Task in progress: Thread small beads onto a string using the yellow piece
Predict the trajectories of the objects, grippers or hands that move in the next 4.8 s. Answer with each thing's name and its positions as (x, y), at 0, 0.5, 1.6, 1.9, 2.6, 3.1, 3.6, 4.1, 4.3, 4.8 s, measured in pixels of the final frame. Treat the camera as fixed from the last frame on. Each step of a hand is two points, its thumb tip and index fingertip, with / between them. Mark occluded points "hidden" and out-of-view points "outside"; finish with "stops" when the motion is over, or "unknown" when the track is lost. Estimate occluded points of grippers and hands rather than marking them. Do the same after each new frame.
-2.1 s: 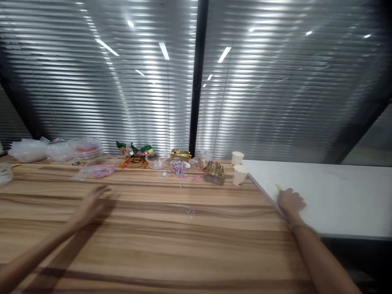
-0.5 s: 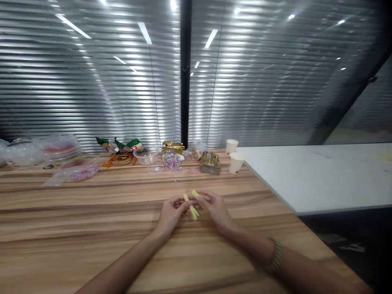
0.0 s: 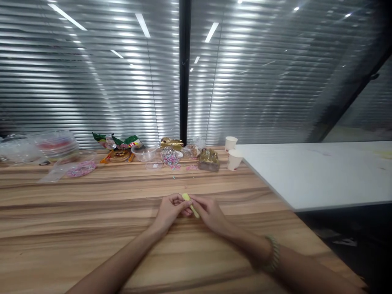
yellow plastic piece: (190, 203) (195, 191) (197, 197) (198, 195) (197, 194) (190, 196) (188, 199) (187, 198) (188, 198) (190, 194)
short string of small beads: (187, 204) (187, 204) (189, 203) (191, 200) (189, 200) (183, 197) (184, 198) (183, 196) (186, 197) (190, 198)
left hand: (193, 203)/(190, 205) (186, 197)/(186, 196) (190, 201)/(191, 203) (190, 201)/(191, 204) (189, 199)/(193, 196) (185, 198)/(187, 193) (188, 200)/(188, 200) (186, 198)/(186, 193) (189, 202)/(190, 197) (190, 201)/(193, 205)
right hand: (193, 203)/(184, 199) (198, 196)/(191, 188) (192, 201)/(196, 205) (194, 198)/(197, 202) (191, 200)/(190, 194) (193, 199)/(186, 195) (192, 199)/(186, 198) (193, 203)/(184, 201) (194, 202)/(186, 199) (196, 198)/(191, 200)

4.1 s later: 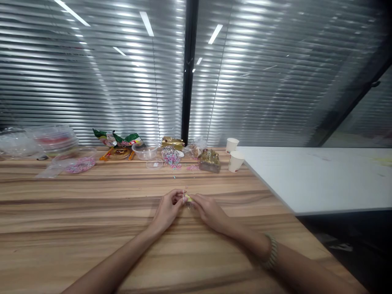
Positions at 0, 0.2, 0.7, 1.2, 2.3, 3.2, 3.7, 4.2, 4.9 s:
yellow plastic piece: (189, 198) (189, 199) (192, 195) (195, 191) (190, 202) (194, 200) (197, 194) (207, 187) (201, 196)
short string of small beads: (184, 196) (188, 197) (191, 198) (195, 199) hidden hidden hidden hidden (190, 200)
left hand: (188, 198)/(188, 193) (191, 202)/(191, 197) (192, 201)/(195, 205) (197, 209)/(201, 213) (189, 197)/(191, 202) (191, 200)/(190, 199) (194, 203)/(197, 207) (179, 196)/(178, 191) (189, 199)/(188, 204)
right hand: (194, 203)/(185, 201) (195, 203)/(187, 200) (197, 198)/(192, 200) (198, 195)/(198, 201) (196, 205)/(193, 207) (194, 203)/(189, 199) (195, 198)/(193, 196) (205, 185)/(203, 192) (194, 203)/(190, 196)

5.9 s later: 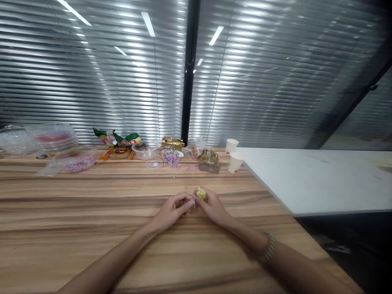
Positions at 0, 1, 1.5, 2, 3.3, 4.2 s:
yellow plastic piece: (202, 194) (191, 196) (190, 201) (189, 199) (190, 195) (188, 194)
short string of small beads: (194, 199) (187, 195) (188, 202) (191, 203) hidden hidden
left hand: (195, 203)/(196, 208) (188, 199)/(191, 193) (190, 203)/(189, 201) (191, 203)/(190, 201) (186, 196)/(184, 192) (184, 192)/(184, 188)
right hand: (195, 196)/(194, 198) (195, 197)/(194, 210) (192, 202)/(197, 215) (193, 200)/(194, 214) (196, 195)/(193, 193) (196, 194)/(192, 193)

